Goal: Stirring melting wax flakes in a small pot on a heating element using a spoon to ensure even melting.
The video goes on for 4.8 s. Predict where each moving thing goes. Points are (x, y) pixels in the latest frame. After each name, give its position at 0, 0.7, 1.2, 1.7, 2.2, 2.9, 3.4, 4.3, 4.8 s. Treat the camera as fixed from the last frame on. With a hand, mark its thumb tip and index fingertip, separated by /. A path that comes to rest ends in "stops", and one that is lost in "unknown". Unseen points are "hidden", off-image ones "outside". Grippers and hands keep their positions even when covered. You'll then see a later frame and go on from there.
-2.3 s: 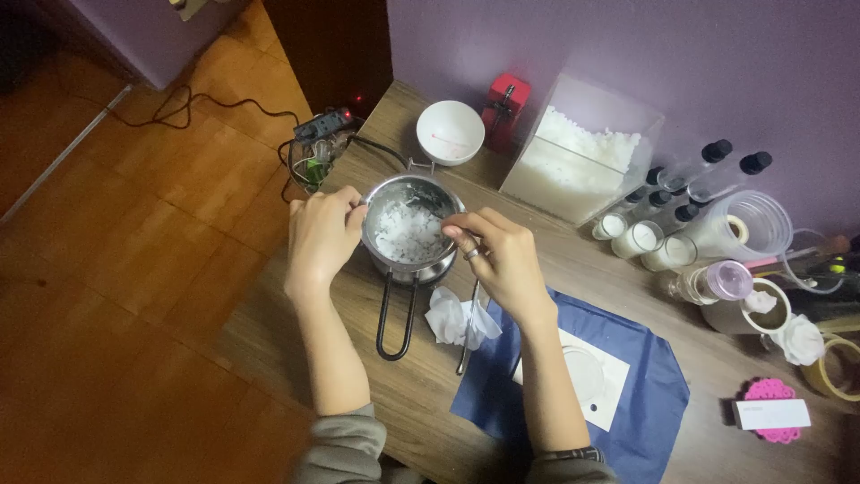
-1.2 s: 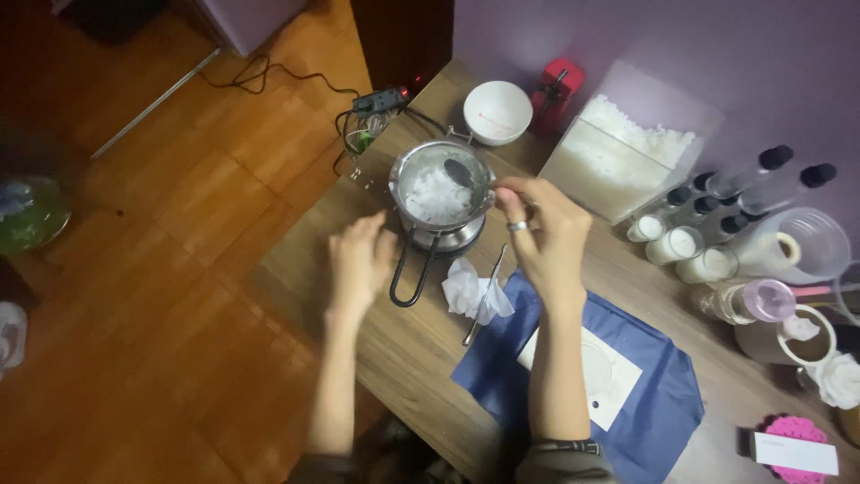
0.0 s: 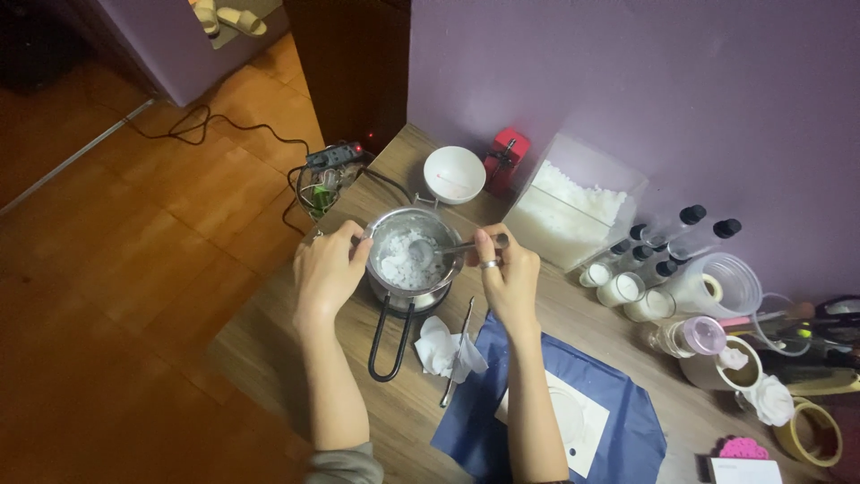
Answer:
right hand: (482, 229)/(469, 243) (475, 229)/(465, 242) (483, 227)/(471, 245) (462, 234)/(456, 247) (477, 229)/(466, 241) (457, 242)/(450, 253) (478, 227)/(469, 238) (469, 241)/(473, 246) (480, 236)/(478, 247)

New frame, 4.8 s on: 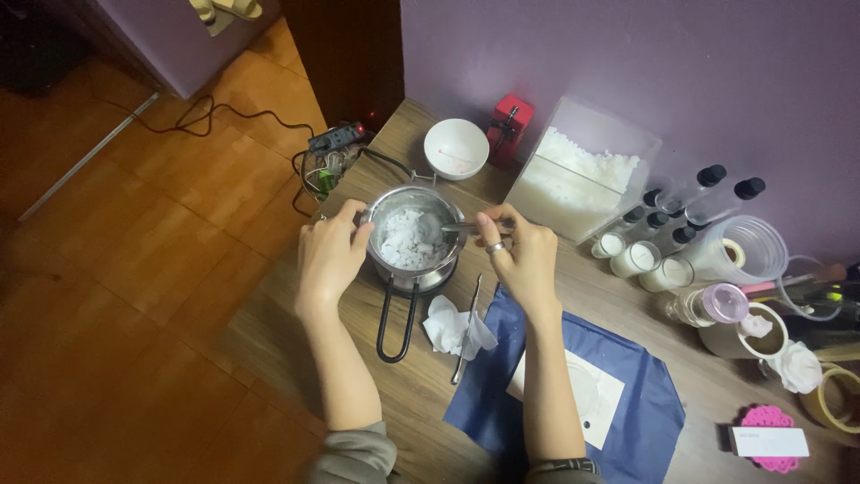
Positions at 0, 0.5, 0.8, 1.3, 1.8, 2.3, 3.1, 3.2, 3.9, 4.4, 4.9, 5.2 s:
right hand: (480, 213)/(480, 225) (481, 207)/(474, 221) (488, 206)/(475, 218) (486, 205)/(479, 219) (482, 206)/(475, 219) (480, 205)/(474, 220) (477, 206)/(471, 223) (468, 209)/(464, 225) (480, 210)/(476, 224) (477, 225)/(472, 230) (455, 247)/(451, 246) (462, 249)/(459, 251)

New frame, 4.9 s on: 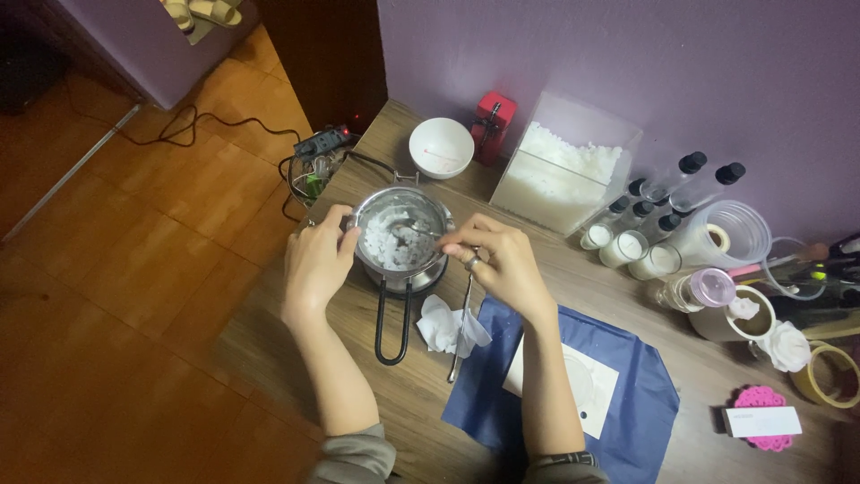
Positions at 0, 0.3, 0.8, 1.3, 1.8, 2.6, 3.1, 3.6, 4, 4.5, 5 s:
metal spoon: (437, 235) (434, 237) (447, 235) (451, 232) (455, 232) (434, 227) (434, 223) (443, 233) (442, 219) (439, 226) (421, 231)
left hand: (354, 230)/(352, 219) (356, 230)/(353, 218) (376, 223)/(376, 224) (396, 232)/(383, 223) (377, 225)/(375, 223) (370, 231)/(357, 235) (359, 232)/(345, 238) stops
right hand: (441, 246)/(438, 245) (449, 248)/(446, 250) (467, 237)/(464, 237) (471, 234)/(470, 236) (476, 234)/(475, 236) (457, 209)/(451, 217) (459, 207)/(452, 216) (465, 212)/(457, 224) (466, 208)/(458, 219) (437, 236)/(433, 238) (428, 242)/(423, 242)

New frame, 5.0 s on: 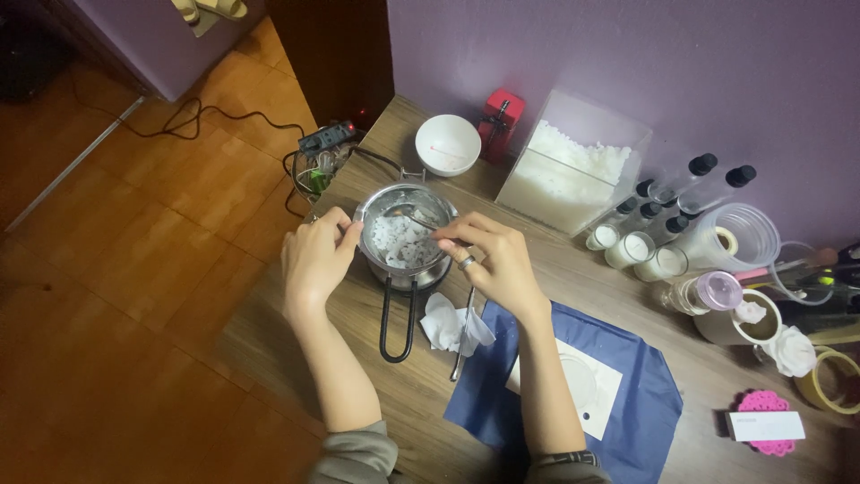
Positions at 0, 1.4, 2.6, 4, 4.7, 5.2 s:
left hand: (360, 225)/(351, 238) (357, 227)/(357, 209) stops

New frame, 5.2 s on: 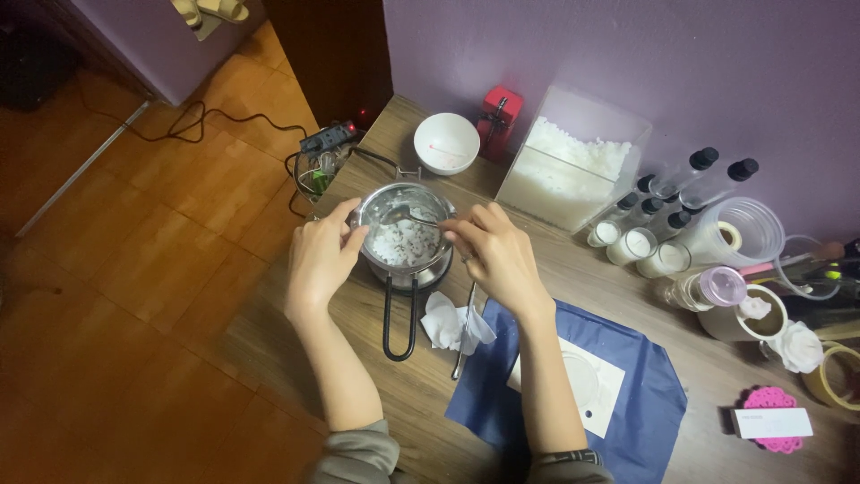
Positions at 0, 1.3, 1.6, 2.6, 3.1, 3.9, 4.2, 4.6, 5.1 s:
metal spoon: (433, 223) (439, 220) (446, 217) (427, 255) (432, 247) (447, 225) (437, 234) (444, 223) (462, 213)
left hand: (363, 227)/(358, 205) (364, 229)/(359, 205) (363, 230)/(358, 206) (364, 230)/(360, 206) (363, 230)/(360, 206) (362, 230)/(359, 205) (362, 230)/(358, 207) (356, 212)/(354, 193) (345, 201)/(351, 191)
right hand: (447, 232)/(445, 233) (452, 230)/(452, 231) (460, 225)/(458, 227) (443, 252)/(452, 260) (445, 237)/(455, 244) (459, 208)/(464, 218) (457, 208)/(457, 220) (481, 193)/(470, 207) (501, 190)/(487, 202)

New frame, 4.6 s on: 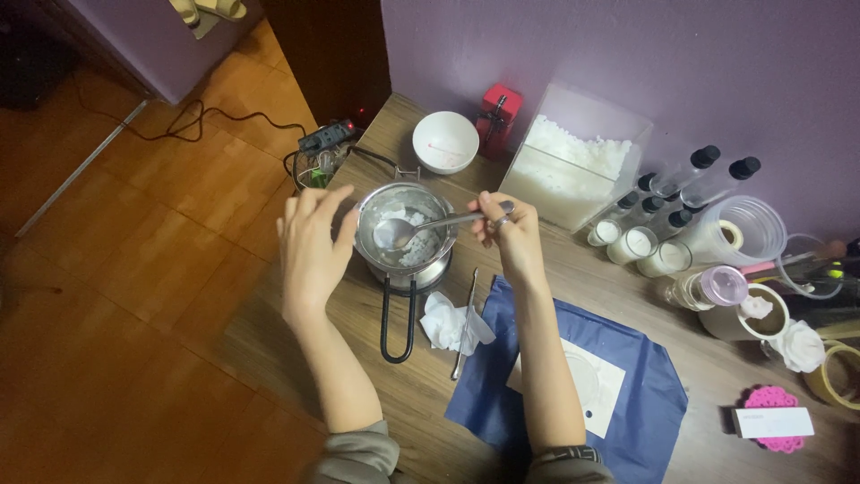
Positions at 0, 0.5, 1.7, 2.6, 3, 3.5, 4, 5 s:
metal spoon: (443, 222) (461, 212) (438, 230) (436, 225) (436, 227) (441, 228) (454, 217) (459, 217)
left hand: (354, 211)/(352, 192) (343, 201)/(349, 191) (363, 227)/(360, 206) (360, 228)/(358, 206) (359, 227)/(358, 207) (353, 215)/(359, 205) (358, 213)/(363, 216) (394, 211)/(382, 211)
right hand: (480, 192)/(469, 205) (501, 188)/(486, 200) (465, 202)/(457, 220) (467, 198)/(459, 215) (457, 206)/(449, 220) (460, 232)/(451, 235) (481, 210)/(471, 211) (503, 204)/(484, 211)

